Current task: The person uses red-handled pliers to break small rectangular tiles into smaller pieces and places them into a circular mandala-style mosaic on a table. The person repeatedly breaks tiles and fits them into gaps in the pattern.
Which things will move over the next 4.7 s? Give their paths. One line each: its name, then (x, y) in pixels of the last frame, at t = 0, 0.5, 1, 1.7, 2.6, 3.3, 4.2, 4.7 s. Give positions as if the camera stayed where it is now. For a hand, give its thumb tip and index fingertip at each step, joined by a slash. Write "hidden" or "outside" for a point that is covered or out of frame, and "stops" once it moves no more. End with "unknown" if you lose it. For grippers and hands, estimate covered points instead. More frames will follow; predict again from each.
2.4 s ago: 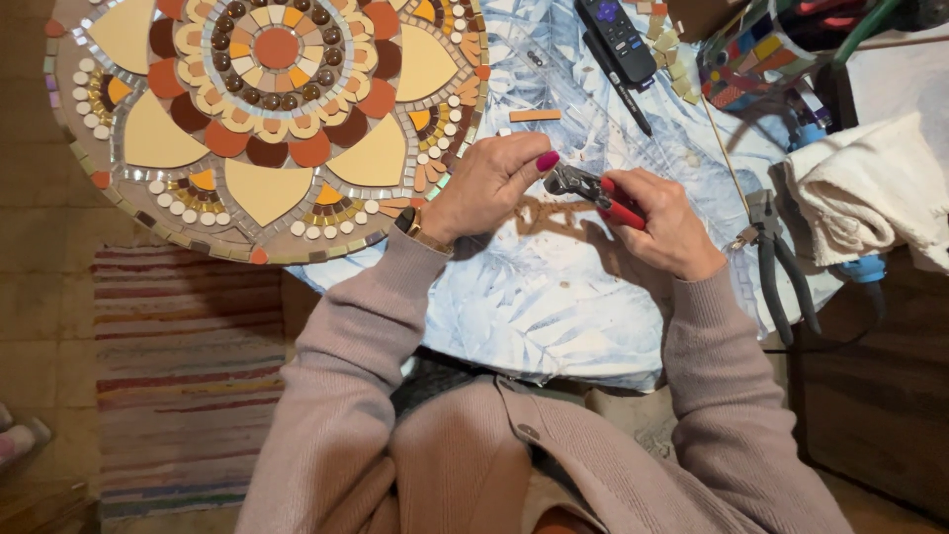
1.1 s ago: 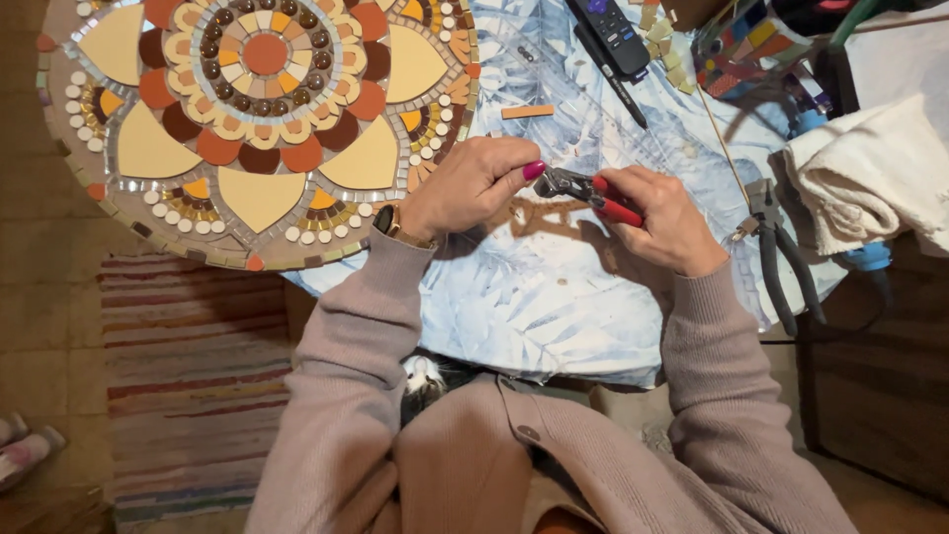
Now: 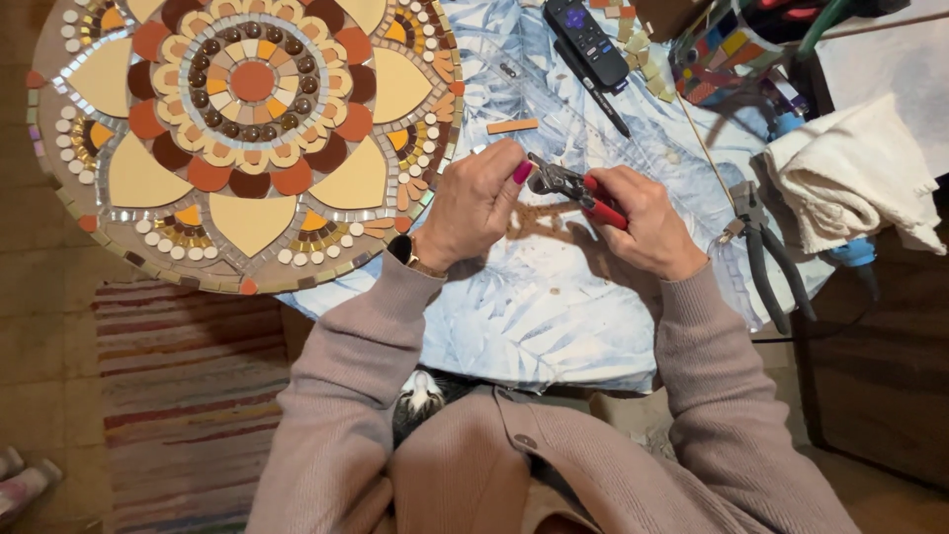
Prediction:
small tan tile piece: (529, 162) (529, 165) (530, 174) (527, 159) (525, 165) (539, 172) (534, 187) (535, 187)
left hand: (527, 167)/(521, 176) (526, 169)/(519, 180) (520, 179)/(524, 184) (521, 167)/(520, 174) (522, 169)/(514, 183) (533, 170)/(528, 183) (528, 183)/(517, 198) (527, 180)/(521, 193)

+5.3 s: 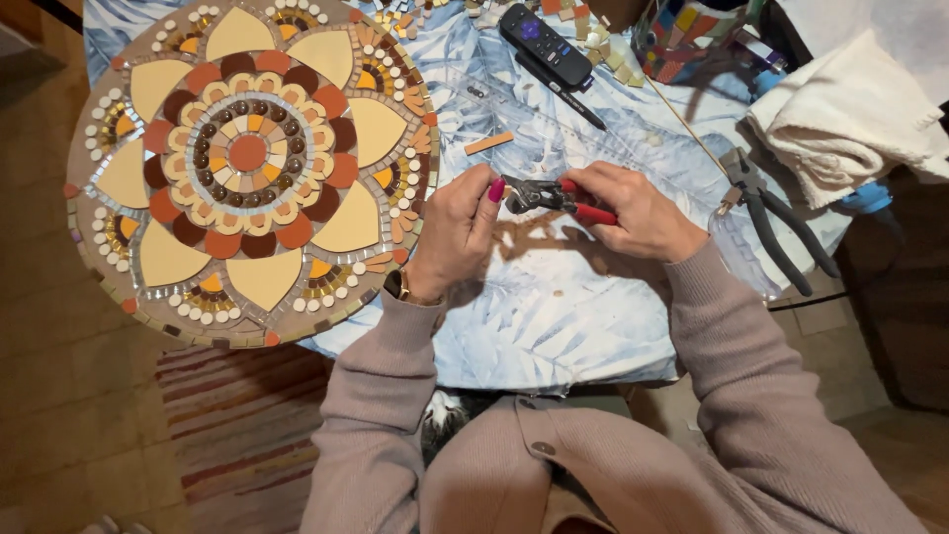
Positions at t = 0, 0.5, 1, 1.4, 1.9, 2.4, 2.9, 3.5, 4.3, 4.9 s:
red-handled tile pliers: (556, 196) (558, 199) (559, 198) (560, 205) (557, 212) (556, 199) (558, 202) (554, 213) (553, 216) (556, 205)
small tan tile piece: (506, 190) (506, 195) (506, 195) (505, 200) (503, 210) (501, 192) (501, 196) (500, 211) (500, 213) (498, 198)
left hand: (496, 184)/(499, 200) (496, 186)/(499, 202) (495, 185)/(497, 203) (501, 200)/(495, 211) (497, 208)/(491, 220) (494, 186)/(496, 207) (493, 187)/(494, 211) (491, 200)/(490, 217) (492, 203)/(494, 218) (490, 193)/(495, 210)
right hand: (580, 217)/(561, 179) (580, 216)/(562, 183) (587, 216)/(566, 186) (582, 223)/(564, 186) (587, 231)/(562, 192) (581, 228)/(560, 190) (588, 225)/(563, 194) (587, 235)/(557, 195) stops

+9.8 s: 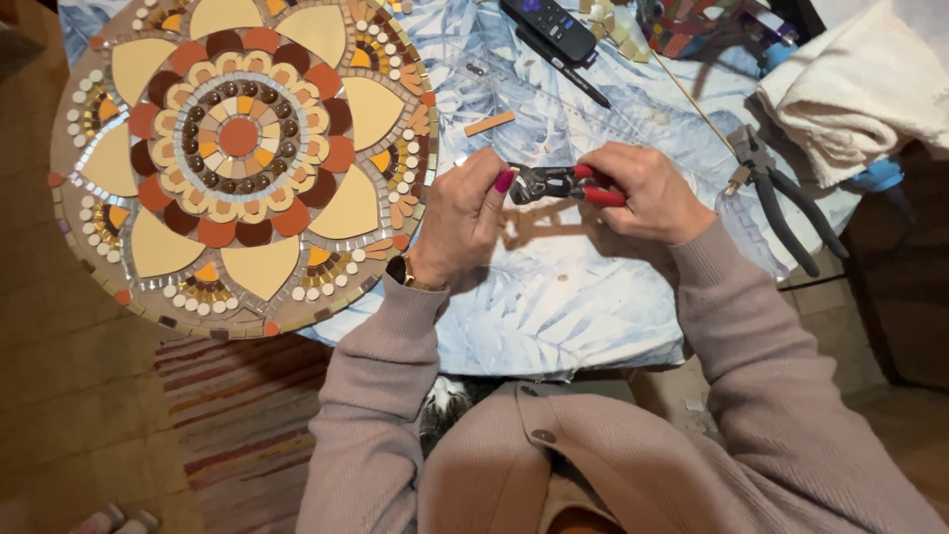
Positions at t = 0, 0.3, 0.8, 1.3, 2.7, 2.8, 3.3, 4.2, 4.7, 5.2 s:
red-handled tile pliers: (566, 182) (567, 182) (566, 181) (568, 177) (568, 173) (566, 174) (566, 175) (569, 177) (600, 167) (636, 185)
small tan tile piece: (513, 175) (514, 175) (513, 178) (519, 171) (519, 164) (520, 164) (519, 166) (520, 171) (519, 170) (548, 226)
left hand: (505, 172)/(511, 187) (511, 175)/(507, 189) (512, 178)/(504, 193) (514, 173)/(515, 183) (509, 170)/(516, 184) (510, 170)/(517, 184) (510, 169)/(516, 183) (511, 171)/(519, 186) (518, 172)/(523, 182) (542, 247)/(548, 242)
right hand: (595, 200)/(577, 167) (592, 201)/(573, 162) (592, 201)/(574, 163) (599, 200)/(578, 160) (603, 198)/(579, 153) (604, 199)/(579, 151) (602, 200)/(578, 153) (606, 198)/(579, 160) (615, 204)/(627, 149) (629, 230)/(654, 168)

